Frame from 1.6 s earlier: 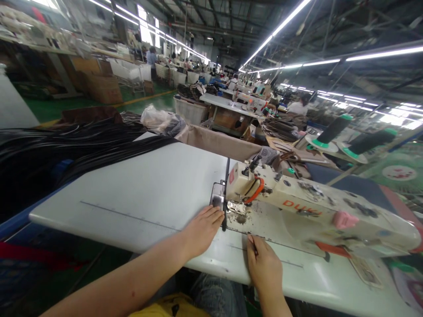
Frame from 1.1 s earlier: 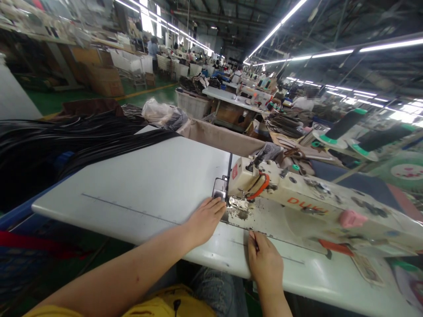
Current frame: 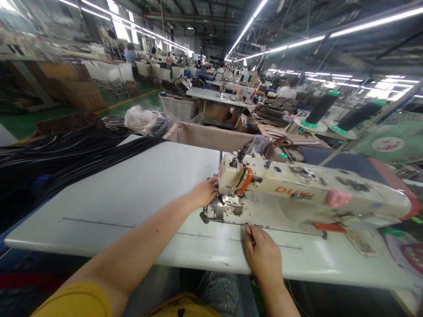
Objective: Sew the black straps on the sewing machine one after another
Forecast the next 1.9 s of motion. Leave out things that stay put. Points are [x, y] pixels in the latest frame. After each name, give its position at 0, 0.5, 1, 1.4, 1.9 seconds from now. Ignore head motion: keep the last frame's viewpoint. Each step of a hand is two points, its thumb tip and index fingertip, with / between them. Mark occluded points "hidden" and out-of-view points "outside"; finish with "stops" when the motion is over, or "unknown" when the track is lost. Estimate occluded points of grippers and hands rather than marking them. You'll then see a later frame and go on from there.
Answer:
black strap: [220, 161] [204, 164] [199, 169] [199, 174] [202, 180]
left hand: [217, 190]/[223, 190] [215, 194]/[217, 194] [211, 200]/[215, 200] [213, 206]/[215, 205] [216, 215]/[220, 209]

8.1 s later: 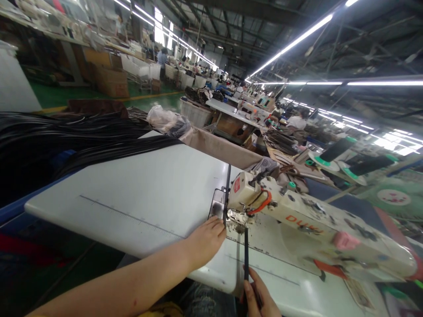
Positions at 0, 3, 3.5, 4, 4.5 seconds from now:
black strap: [227, 187] hidden [214, 172] [191, 179] [180, 182]
black strap: [247, 262] [229, 234] [233, 227] [230, 232] [230, 232]
small thread snips: [256, 293] [228, 253] [228, 248] [211, 237] [196, 223]
right hand: [245, 280]/[244, 268] [227, 248]/[224, 234] [225, 244]/[221, 239] [212, 221]/[202, 229] [197, 214]/[191, 226]

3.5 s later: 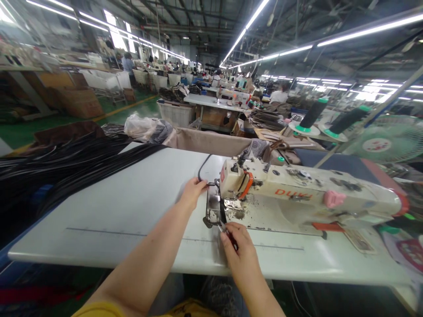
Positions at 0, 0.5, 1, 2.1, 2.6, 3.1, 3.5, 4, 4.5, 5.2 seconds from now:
black strap: [202, 167] [178, 180] [165, 187] [39, 194] hidden hidden hidden hidden hidden hidden
black strap: [223, 216] [221, 221] [221, 221] [220, 206] [220, 205] [221, 207] [221, 209] [221, 211] [221, 222] [218, 199]
small thread snips: [228, 235] [210, 231] [191, 222] hidden hidden hidden hidden [224, 245] [245, 233] [243, 237]
left hand: [209, 179]/[205, 182] [188, 200]/[183, 201] [172, 219]/[169, 219] outside/[5, 208] unknown
right hand: [224, 232]/[220, 229] [206, 215]/[201, 225] [189, 213]/[188, 225] [226, 235]/[225, 221] [224, 233]/[224, 218] unknown

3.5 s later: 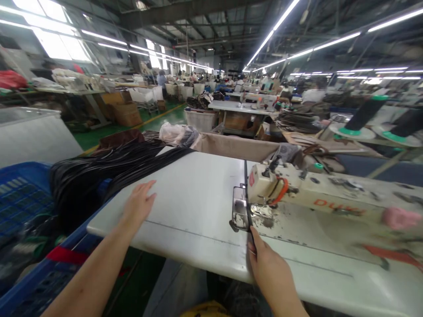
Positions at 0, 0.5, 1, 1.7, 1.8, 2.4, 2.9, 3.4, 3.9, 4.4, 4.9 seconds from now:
black strap: [249, 216] [249, 217] [250, 229] [246, 204] [246, 202] [246, 180] [247, 177] [248, 171] [245, 172] [232, 177] [224, 184]
small thread snips: hidden [252, 255] [276, 246] [273, 249] [273, 250] [272, 251] stops
left hand: [153, 194]/[156, 182] [243, 232]/[248, 220] [246, 233]/[251, 221] [248, 235]/[252, 224] [247, 235]/[252, 223] [242, 228]/[250, 219] [238, 220]/[250, 214] [241, 205]/[248, 202] [248, 199]/[253, 194] [240, 207]/[242, 208] [239, 215]/[243, 213]
right hand: [254, 245]/[252, 228] [253, 248]/[252, 229] [270, 240]/[268, 231] [269, 242]/[267, 234] [269, 242]/[266, 234] [270, 245]/[265, 235] [271, 246]/[266, 237] [270, 247]/[266, 239] [272, 248]/[266, 241] stops

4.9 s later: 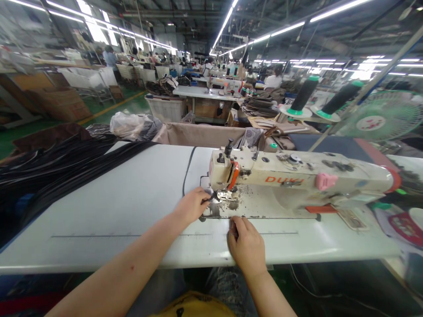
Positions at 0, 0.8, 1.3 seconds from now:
black strap: [186, 174] [188, 184] [186, 193]
small thread snips: [235, 230] [233, 231] [278, 271]
left hand: [207, 202]/[210, 200] [214, 223]/[216, 207] [218, 230]/[221, 221]
right hand: [236, 229]/[231, 220] [237, 231]/[231, 221] [270, 253]/[261, 251]

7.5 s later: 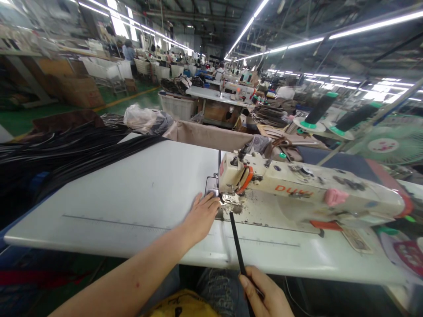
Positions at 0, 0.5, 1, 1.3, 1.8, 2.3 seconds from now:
black strap: [219, 165] [219, 162] [221, 158] [221, 156] [220, 159] [207, 161]
black strap: [240, 257] [228, 242] [222, 224] [222, 223] [222, 221] [223, 216]
small thread snips: [258, 291] [238, 264] [230, 243] [229, 240] [229, 236] [232, 236]
left hand: [215, 209]/[221, 206] [213, 195]/[218, 191] [221, 183]/[222, 171] [218, 183]/[222, 177] [218, 181]/[223, 179] [211, 171]/[208, 176]
right hand: [239, 274]/[237, 280] [231, 257]/[229, 235] [226, 238]/[222, 224] [225, 237]/[222, 223] [225, 234]/[223, 221] [227, 229]/[225, 222]

